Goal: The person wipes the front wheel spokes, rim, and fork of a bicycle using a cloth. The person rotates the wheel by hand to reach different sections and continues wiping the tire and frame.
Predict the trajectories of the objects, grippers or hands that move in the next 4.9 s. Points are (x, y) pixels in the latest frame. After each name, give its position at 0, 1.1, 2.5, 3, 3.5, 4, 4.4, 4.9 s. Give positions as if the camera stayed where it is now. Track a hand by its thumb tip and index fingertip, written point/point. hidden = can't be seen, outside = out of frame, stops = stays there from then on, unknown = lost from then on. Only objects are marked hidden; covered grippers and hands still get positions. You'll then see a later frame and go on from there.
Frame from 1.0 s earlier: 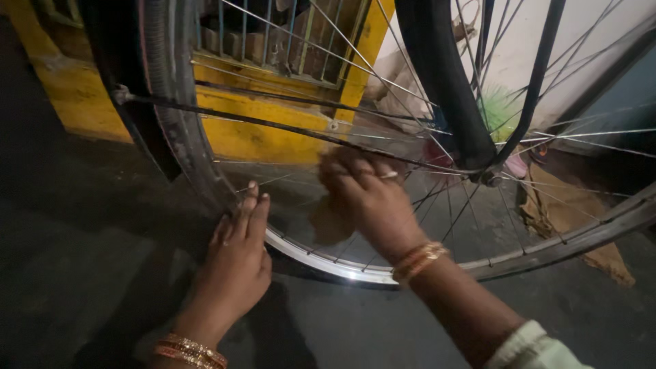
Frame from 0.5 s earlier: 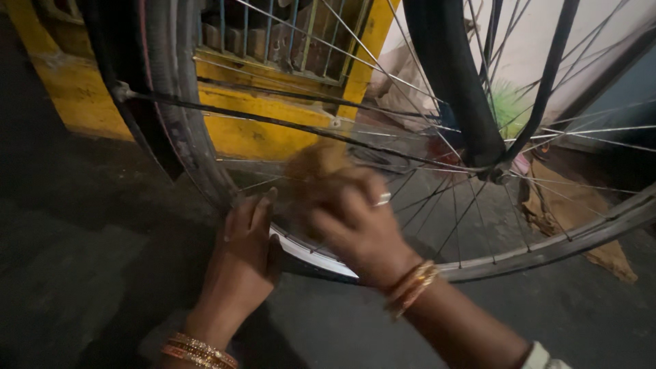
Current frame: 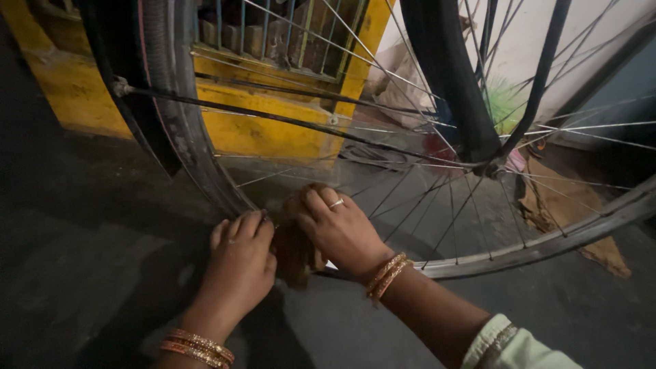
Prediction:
brown cleaning cloth: (295, 241) (269, 217) (304, 194) (300, 212) (307, 190) (287, 198) (340, 187) (296, 201)
left hand: (269, 253)/(271, 221) (263, 238)/(259, 212) (245, 232)/(235, 176) (234, 222)/(225, 173) (253, 231)/(252, 188) (272, 246)/(271, 224) (279, 251)/(277, 210) (282, 256)/(279, 210)
right hand: (311, 231)/(294, 205) (282, 211)/(277, 187) (314, 201)/(291, 177) (243, 218)/(236, 179) (303, 216)/(294, 173) (277, 221)/(272, 195) (339, 207)/(327, 202) (301, 223)/(286, 198)

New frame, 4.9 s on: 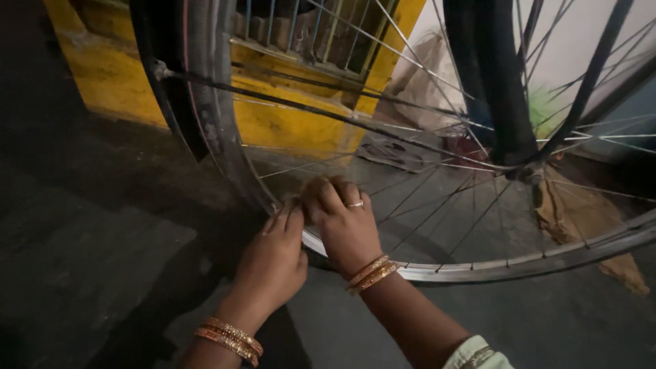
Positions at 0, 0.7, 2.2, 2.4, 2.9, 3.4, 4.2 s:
brown cleaning cloth: (316, 195) (405, 200) (623, 6) (652, 8) outside outside outside
left hand: (299, 248)/(298, 203) (334, 272)/(339, 208) (581, 39)/(539, 2) (562, 66)/(530, 65) (548, 92)/(547, 51) (548, 79)/(539, 86) (529, 77)/(531, 97)
right hand: (319, 217)/(306, 191) (447, 214)/(413, 193) outside (631, 11)/outside outside outside outside

